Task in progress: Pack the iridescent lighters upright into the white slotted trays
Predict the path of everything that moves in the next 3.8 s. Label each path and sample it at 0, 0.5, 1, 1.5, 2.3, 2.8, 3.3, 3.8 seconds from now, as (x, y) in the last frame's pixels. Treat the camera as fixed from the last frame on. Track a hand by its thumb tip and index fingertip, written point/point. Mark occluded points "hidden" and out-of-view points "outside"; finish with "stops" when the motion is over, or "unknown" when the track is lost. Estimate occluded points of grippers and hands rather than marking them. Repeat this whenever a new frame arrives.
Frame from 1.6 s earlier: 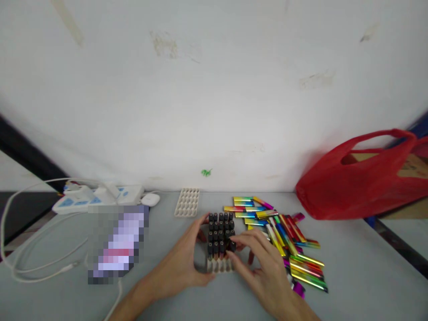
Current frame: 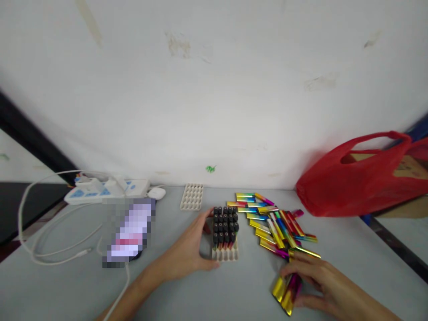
magenta and gold iridescent lighter: (291, 293) (267, 259) (274, 243) (257, 206) (266, 204) (264, 221) (257, 220) (255, 224)
gold and silver iridescent lighter: (280, 286) (262, 260) (263, 252) stops
right hand: (287, 302)/(279, 285) (267, 265)/(260, 255) (258, 247)/(253, 235) (255, 201)/(249, 206) (253, 205)/(243, 231) (256, 205)/(259, 238) (249, 210)/(252, 239) (244, 212)/(251, 241)

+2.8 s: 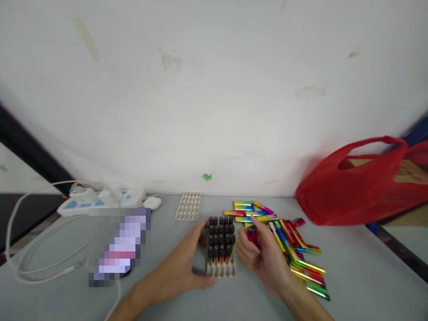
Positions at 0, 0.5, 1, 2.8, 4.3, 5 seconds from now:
magenta and gold iridescent lighter: (252, 236) (248, 238) (247, 242) hidden (238, 250) (234, 251)
right hand: (251, 215)/(256, 252) (245, 221)/(249, 253) (240, 224)/(248, 255) unknown

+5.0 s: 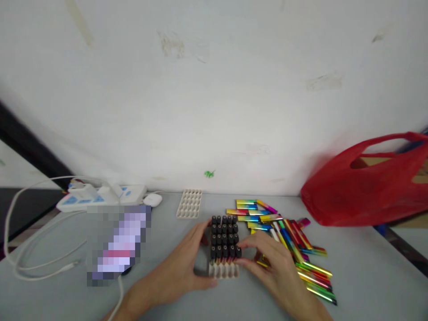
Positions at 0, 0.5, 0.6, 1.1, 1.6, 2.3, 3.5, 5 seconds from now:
gold and silver iridescent lighter: (263, 268) (263, 268) (261, 266) (255, 258) (266, 277) (279, 301) (273, 232) (259, 250)
left hand: (212, 284)/(215, 220) (212, 281)/(211, 216) (213, 281)/(208, 212) (214, 270)/(210, 213) (214, 272)/(210, 212) (215, 272)/(210, 212) (214, 272)/(211, 214) (217, 274)/(210, 211)
right hand: (238, 263)/(238, 250) (255, 252)/(257, 256) (251, 262)/(256, 260) (245, 256)/(246, 256) (248, 256)/(255, 256) (276, 294)/(282, 293) (277, 218)/(266, 222) (257, 231)/(262, 268)

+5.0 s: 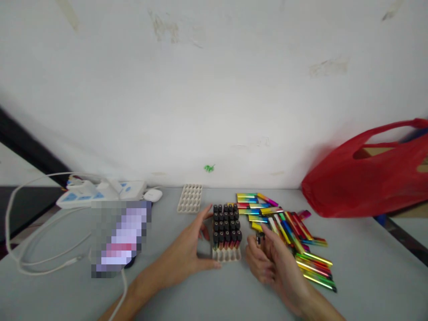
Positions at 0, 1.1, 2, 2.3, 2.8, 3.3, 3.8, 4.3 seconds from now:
gold and silver iridescent lighter: (260, 242) (250, 254) (248, 255) (247, 256) (251, 258) (237, 273) (224, 259) (223, 257)
right hand: (258, 223)/(263, 259) (246, 236)/(252, 270) (245, 238)/(251, 272) (243, 240)/(248, 272) (248, 237)/(250, 276) (234, 282)/(226, 268) (226, 268)/(219, 255) (225, 267)/(219, 253)

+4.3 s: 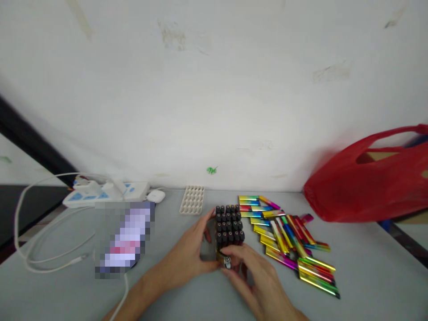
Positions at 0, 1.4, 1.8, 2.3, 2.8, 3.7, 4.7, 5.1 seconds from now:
gold and silver iridescent lighter: (225, 259) (220, 252) stops
magenta and gold iridescent lighter: (283, 259) hidden (278, 257) (272, 260) (265, 237) (267, 240) (250, 262) (248, 263)
right hand: (228, 270)/(221, 255) (256, 241)/(251, 238) (276, 248)/(276, 253) (268, 257)/(263, 253) (269, 221)/(270, 229) (256, 246)/(256, 252) (240, 238)/(249, 277) (239, 241)/(245, 277)

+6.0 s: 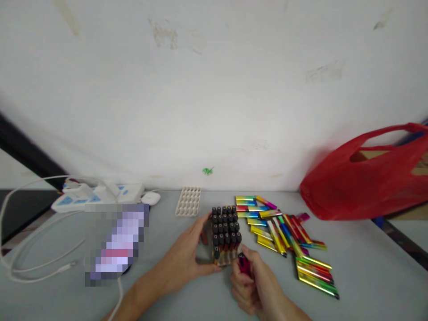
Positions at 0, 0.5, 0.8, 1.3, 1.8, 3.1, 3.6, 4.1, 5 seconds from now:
magenta and gold iridescent lighter: (245, 265) (244, 266) (243, 268) (239, 273) (230, 260) (222, 254) stops
gold and silver iridescent lighter: (276, 237) (276, 237) (276, 237) (276, 237) (276, 237) (276, 237) (272, 232) (278, 232) (252, 258)
right hand: (236, 242)/(245, 279) (236, 247)/(241, 280) (238, 241)/(241, 284) (241, 280)/(226, 274) (227, 269)/(223, 256) (245, 246)/(241, 239) (269, 227)/(275, 232) (267, 222)/(270, 228) (249, 240)/(256, 279)

